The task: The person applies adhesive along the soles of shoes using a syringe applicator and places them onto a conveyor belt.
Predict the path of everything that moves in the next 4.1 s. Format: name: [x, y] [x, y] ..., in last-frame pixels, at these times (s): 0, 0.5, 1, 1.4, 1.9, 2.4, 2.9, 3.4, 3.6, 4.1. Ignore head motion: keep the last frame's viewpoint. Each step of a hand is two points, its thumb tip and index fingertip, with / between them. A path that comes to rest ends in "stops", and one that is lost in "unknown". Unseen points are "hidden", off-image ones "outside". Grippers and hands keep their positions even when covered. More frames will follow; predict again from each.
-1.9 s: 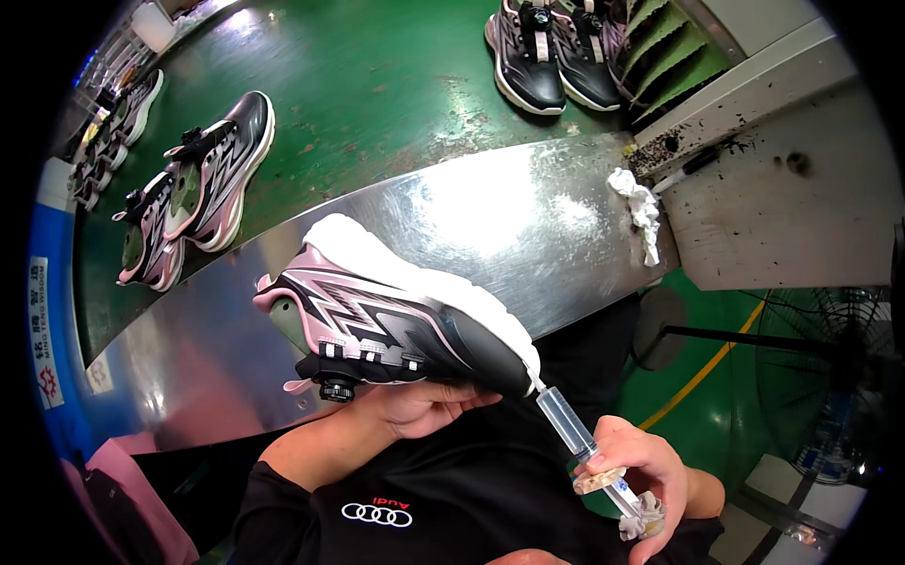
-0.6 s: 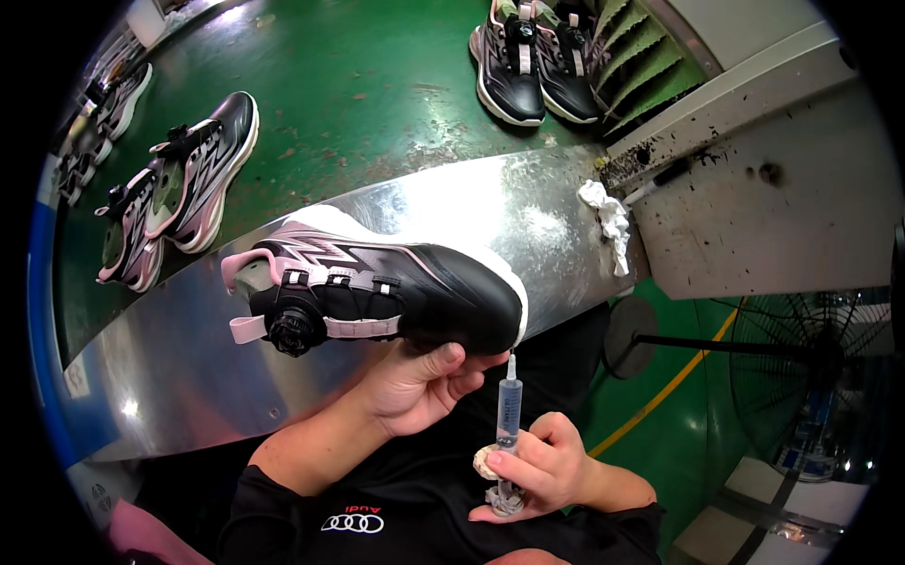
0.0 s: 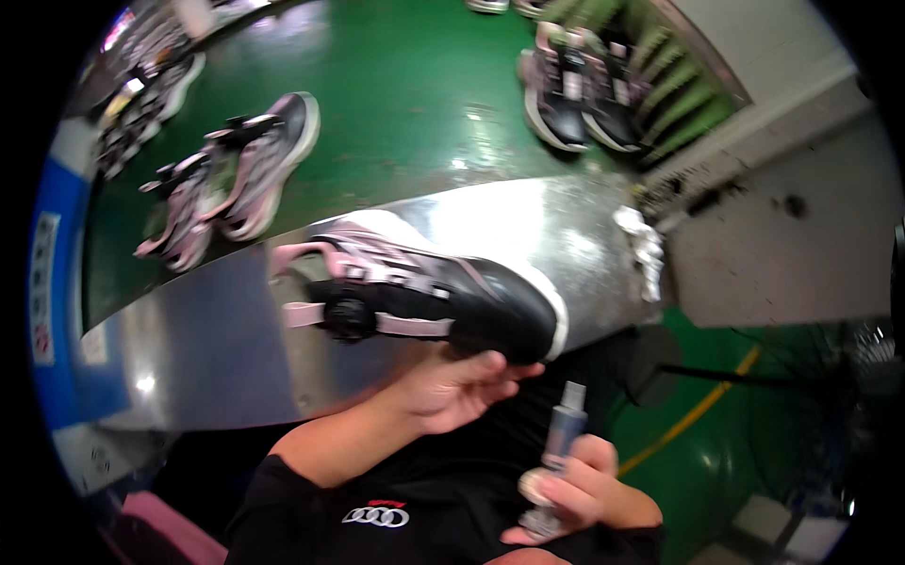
clear adhesive syringe: [560, 445] [574, 289] [559, 309] [564, 293] [571, 299] [592, 311] [575, 324] [486, 378] [463, 378] [451, 385]
black and pink sneaker: [424, 290] [379, 323] [521, 92] stops
black and pink sneaker: [266, 165] [266, 165] [266, 165] [267, 161] [287, 232] [355, 269] [361, 295] [346, 352] [340, 358] [341, 365]
left hand: [493, 360]/[517, 338] [352, 419]/[374, 348] [419, 203]/[425, 195] [240, 222]/[225, 191] [258, 299]/[232, 229] [300, 191]/[305, 207] [306, 232]/[320, 176] [314, 354]/[306, 247] [325, 367]/[309, 258] [327, 374]/[308, 268]
right hand: [506, 523]/[548, 478] [521, 356]/[571, 287] [514, 349]/[570, 282] [511, 355]/[562, 286] [525, 362]/[571, 290] [574, 361]/[594, 290] [601, 397]/[580, 302] [727, 473]/[507, 382] [721, 473]/[481, 379] [701, 497]/[481, 382]

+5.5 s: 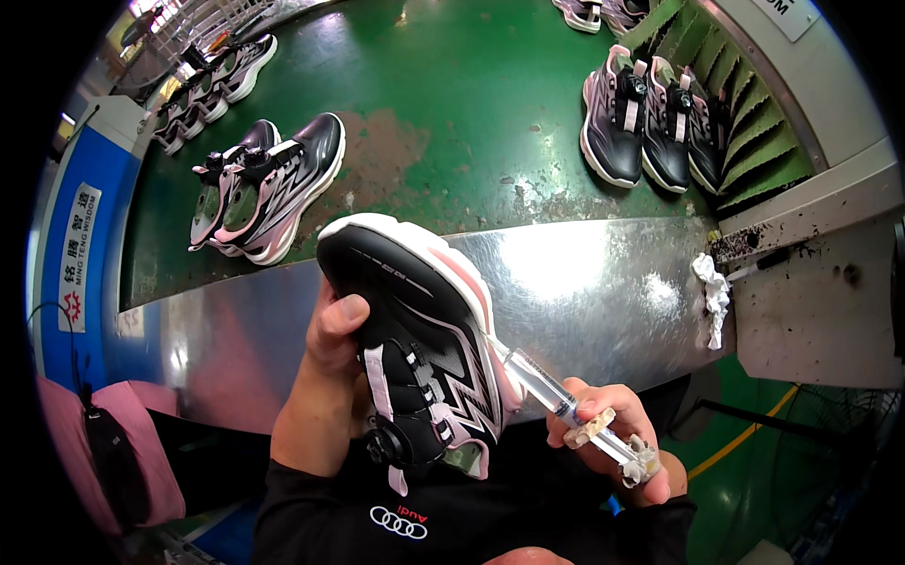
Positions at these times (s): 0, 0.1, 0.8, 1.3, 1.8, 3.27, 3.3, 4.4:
clear adhesive syringe: [568, 410] [570, 408] [559, 433] [558, 447] [561, 452] [516, 442] [514, 443] [525, 493]
black and pink sneaker: [421, 339] [424, 335] [420, 330] [415, 332] [414, 332] [352, 368] [352, 368] [413, 375]
left hand: [361, 309]/[408, 242] [359, 297]/[412, 238] [336, 258]/[397, 220] [331, 244]/[380, 219] [346, 235]/[391, 214] [258, 376]/[271, 354] [261, 384]/[270, 357] [390, 484]/[422, 427]
right hand: [667, 507]/[577, 410] [663, 507]/[576, 410] [648, 519]/[563, 433] [645, 531]/[562, 451] [637, 533]/[562, 454] [540, 534]/[516, 443] [538, 534]/[515, 444] outside/[517, 489]

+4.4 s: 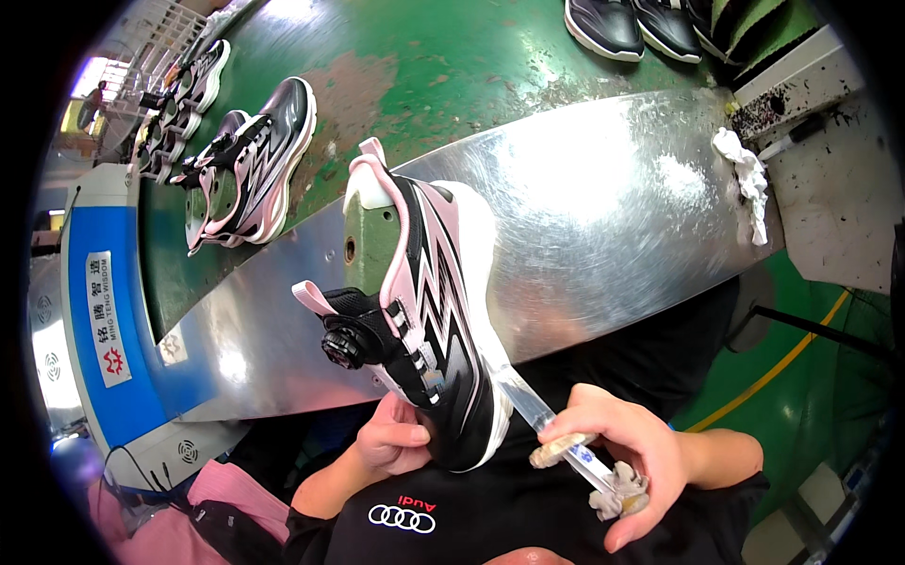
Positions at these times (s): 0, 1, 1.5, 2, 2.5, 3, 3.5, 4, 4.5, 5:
clear adhesive syringe: [557, 434] [658, 468] [627, 448] [607, 428] [687, 438] [672, 296] [684, 283] [680, 273] [687, 257] [643, 337]
black and pink sneaker: [424, 314] [487, 285] [486, 269] [474, 252] [459, 272] [349, 278] [392, 286] [389, 294] [385, 294] [374, 299]
left hand: [418, 439]/[447, 369] [553, 359]/[574, 302] [565, 333]/[593, 292] [553, 323]/[592, 289] [518, 370]/[571, 332] [241, 299]/[260, 257] [279, 237]/[314, 189] [280, 256]/[312, 196] [284, 252]/[317, 195] [277, 268]/[305, 203]
right hand: [601, 552]/[545, 430] outside/[650, 500] [581, 530]/[604, 469] [563, 491]/[583, 452] [592, 502]/[648, 473] [625, 387]/[668, 282] [649, 380]/[680, 270] [651, 370]/[683, 259] [686, 337]/[701, 229] [718, 483]/[656, 313]

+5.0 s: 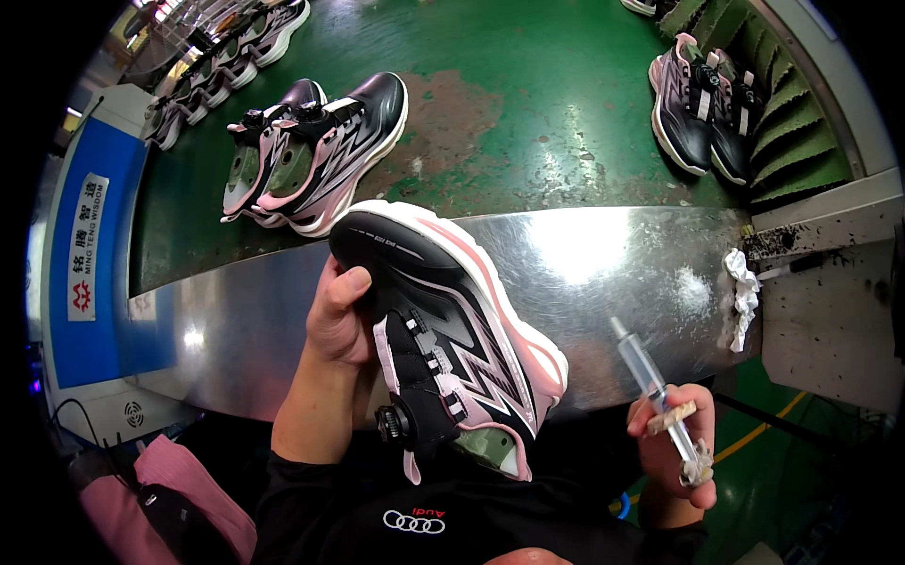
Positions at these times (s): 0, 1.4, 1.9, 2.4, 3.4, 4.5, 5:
clear adhesive syringe: [662, 403] [571, 415] [571, 421] [721, 405] [709, 364] [667, 371] [658, 374]
black and pink sneaker: [450, 332] [429, 341] [428, 344] [429, 338] [499, 305] [572, 53] [572, 53]
black and pink sneaker: [341, 153] [341, 153] [341, 153] [341, 153] [341, 153] [300, 152] [293, 216]
left hand: [362, 276]/[397, 218] [348, 308]/[374, 234] [345, 300]/[380, 231] [341, 284]/[379, 222] [428, 386]/[459, 326] [281, 203]/[252, 160] [244, 276]/[212, 212]
right hand: [705, 508]/[671, 387] [665, 526]/[588, 423] [663, 523]/[586, 426] [736, 517]/[730, 394] [718, 445]/[709, 344] [633, 434]/[653, 368] [627, 440]/[656, 354]

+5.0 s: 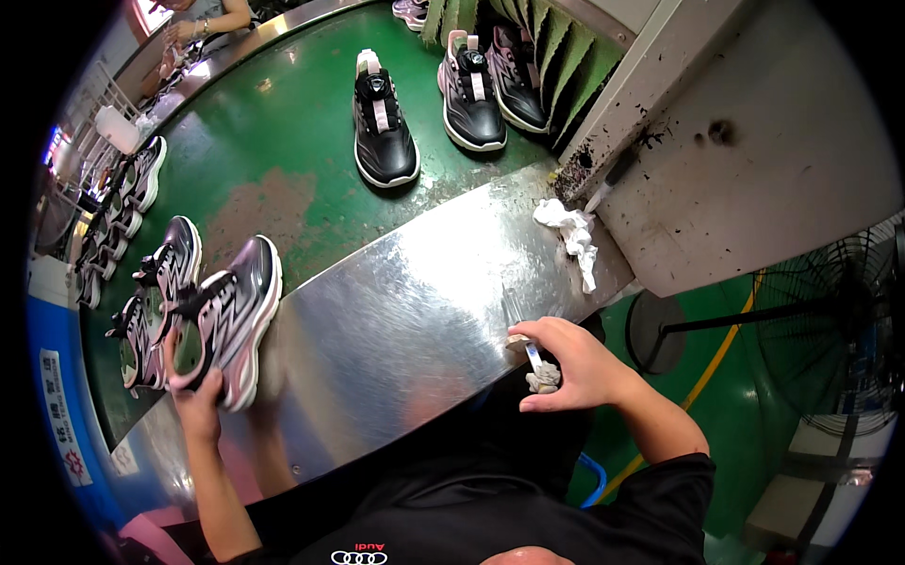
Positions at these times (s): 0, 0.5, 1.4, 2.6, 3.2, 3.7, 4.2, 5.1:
clear adhesive syringe: [525, 342] [564, 298] [394, 408] [305, 448] [351, 416] [362, 416] [372, 429] [388, 449]
black and pink sneaker: [231, 322] [267, 356] [224, 435] [186, 461] [201, 426] [191, 411] [201, 400] [239, 395]
left hand: [210, 375]/[174, 335] [202, 344]/[198, 314] [253, 407]/[230, 339] [263, 442]/[219, 369] [227, 416]/[211, 340] [187, 391]/[224, 331] [184, 381]/[228, 325] [183, 361]/[216, 319]
right hand: [524, 403]/[514, 327] [641, 305]/[565, 285] [609, 465]/[397, 406] [469, 558]/[296, 447] [532, 485]/[339, 406] [509, 485]/[357, 408] unknown

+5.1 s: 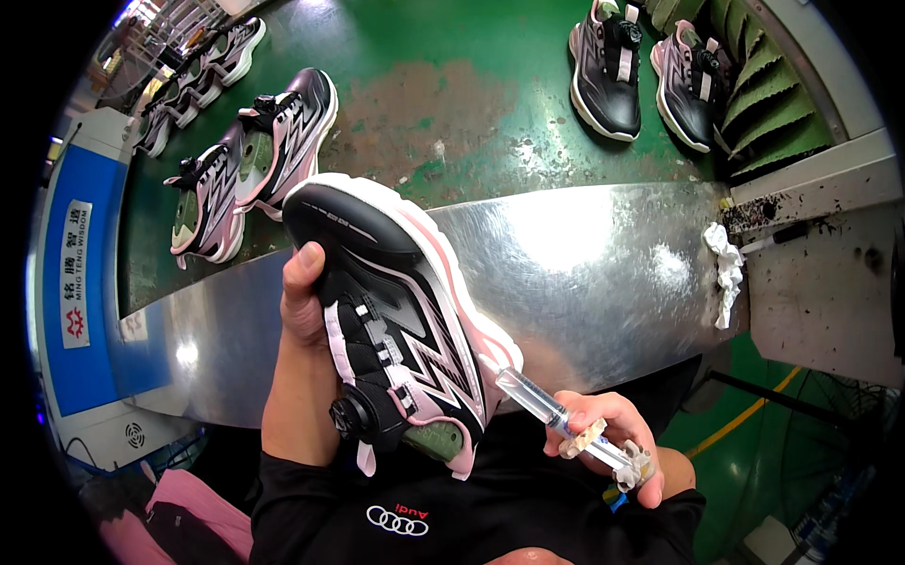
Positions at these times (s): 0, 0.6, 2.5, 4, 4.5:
clear adhesive syringe: [563, 422] [563, 447] hidden [591, 527] [630, 537]
black and pink sneaker: [400, 318] [399, 316] [354, 365] [438, 369] [475, 362]
left hand: [301, 243]/[363, 200] [298, 223]/[347, 197] [276, 405]/[277, 383] [452, 476]/[489, 429] [521, 442]/[550, 399]
right hand: [657, 512]/[565, 421] [646, 529]/[566, 449] unknown

